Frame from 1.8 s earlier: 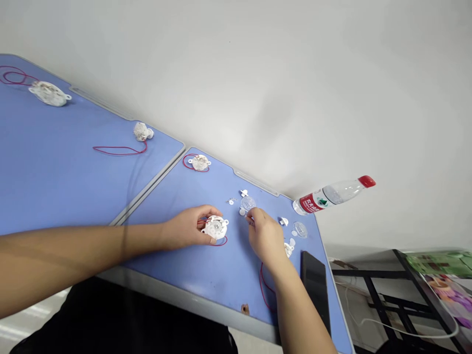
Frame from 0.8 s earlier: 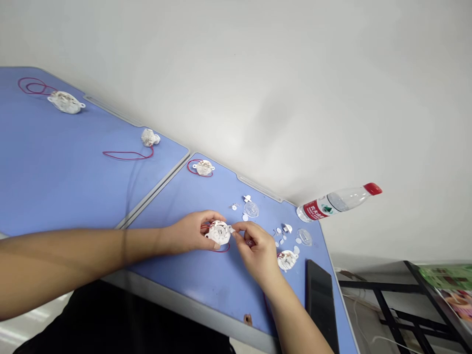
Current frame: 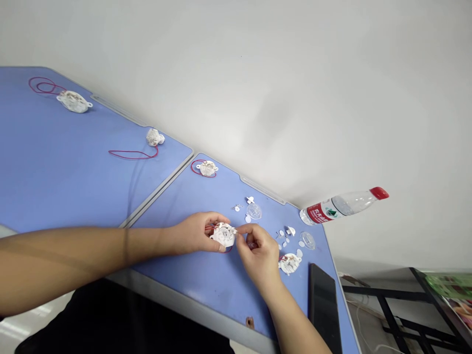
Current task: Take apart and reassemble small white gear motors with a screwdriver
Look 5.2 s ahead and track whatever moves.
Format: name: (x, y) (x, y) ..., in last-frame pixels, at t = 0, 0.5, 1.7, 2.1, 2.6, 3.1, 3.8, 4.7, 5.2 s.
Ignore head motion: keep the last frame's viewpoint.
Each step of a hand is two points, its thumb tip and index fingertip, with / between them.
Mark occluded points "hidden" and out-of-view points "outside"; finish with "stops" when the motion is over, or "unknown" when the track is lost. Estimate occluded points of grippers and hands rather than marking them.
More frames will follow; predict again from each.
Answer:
white gear motor with red wires: (224, 234) (224, 234) (219, 223) (219, 215) (221, 221) (221, 223) (221, 226) stops
small screwdriver with clear and red handle: hidden hidden hidden (238, 253) (233, 261) stops
small white plastic gear: (248, 218) (248, 218) (248, 218) (248, 218) (248, 218) (248, 218) (246, 218) (243, 229) (234, 236)
left hand: (226, 253)/(230, 228) (227, 254)/(230, 228) (222, 241)/(225, 216) (224, 230)/(222, 205) (224, 238)/(225, 212) (221, 240)/(226, 216) (222, 243)/(227, 220) (223, 245)/(228, 221) (225, 248)/(230, 225)
right hand: (242, 235)/(237, 238) (241, 236)/(235, 238) (253, 246)/(246, 237) (231, 263)/(227, 268) (241, 271)/(223, 256) (261, 227)/(251, 226) (250, 222)/(241, 220) (242, 231)/(241, 225) (239, 240)/(226, 234)

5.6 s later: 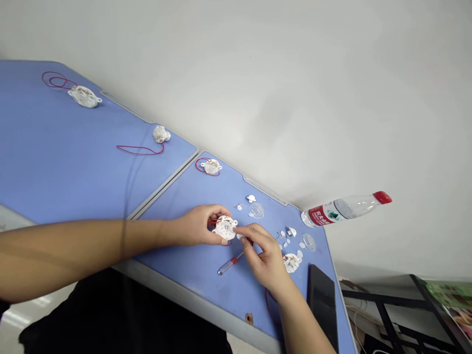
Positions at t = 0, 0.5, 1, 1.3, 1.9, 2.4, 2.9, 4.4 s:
small white plastic gear: (239, 234) (246, 232) (244, 229) (242, 226) (239, 227) (236, 226) (234, 226) (234, 229)
right hand: (244, 239)/(229, 231) (246, 237)/(240, 228) (245, 232)/(242, 224) (246, 227)/(242, 222) (243, 226)/(240, 227) (242, 226)/(239, 228) (240, 227)/(237, 227) (241, 231)/(238, 231)

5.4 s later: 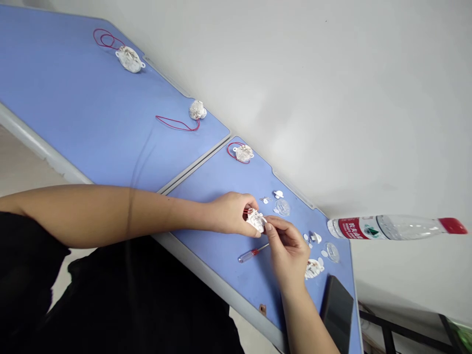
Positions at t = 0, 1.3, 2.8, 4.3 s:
left hand: (259, 236)/(257, 216) (262, 236)/(257, 217) (253, 235)/(260, 214) (249, 233)/(256, 212)

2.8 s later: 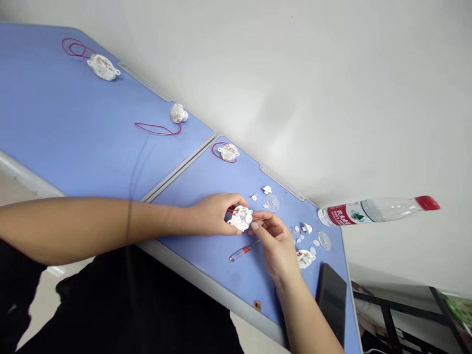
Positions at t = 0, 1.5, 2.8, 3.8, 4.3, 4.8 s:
small white plastic gear: (251, 223) (259, 222) (259, 215) (251, 219) stops
right hand: (252, 222)/(253, 216) (262, 223)/(253, 225) (258, 214)/(255, 216) (258, 225)/(251, 223) stops

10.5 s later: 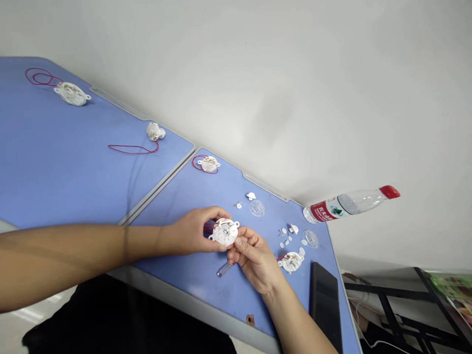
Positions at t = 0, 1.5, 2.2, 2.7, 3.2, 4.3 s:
right hand: (236, 239)/(234, 239) (232, 246)/(233, 245) (232, 241)/(232, 245) (231, 244)/(236, 235) (233, 243)/(233, 240) (251, 236)/(247, 240)

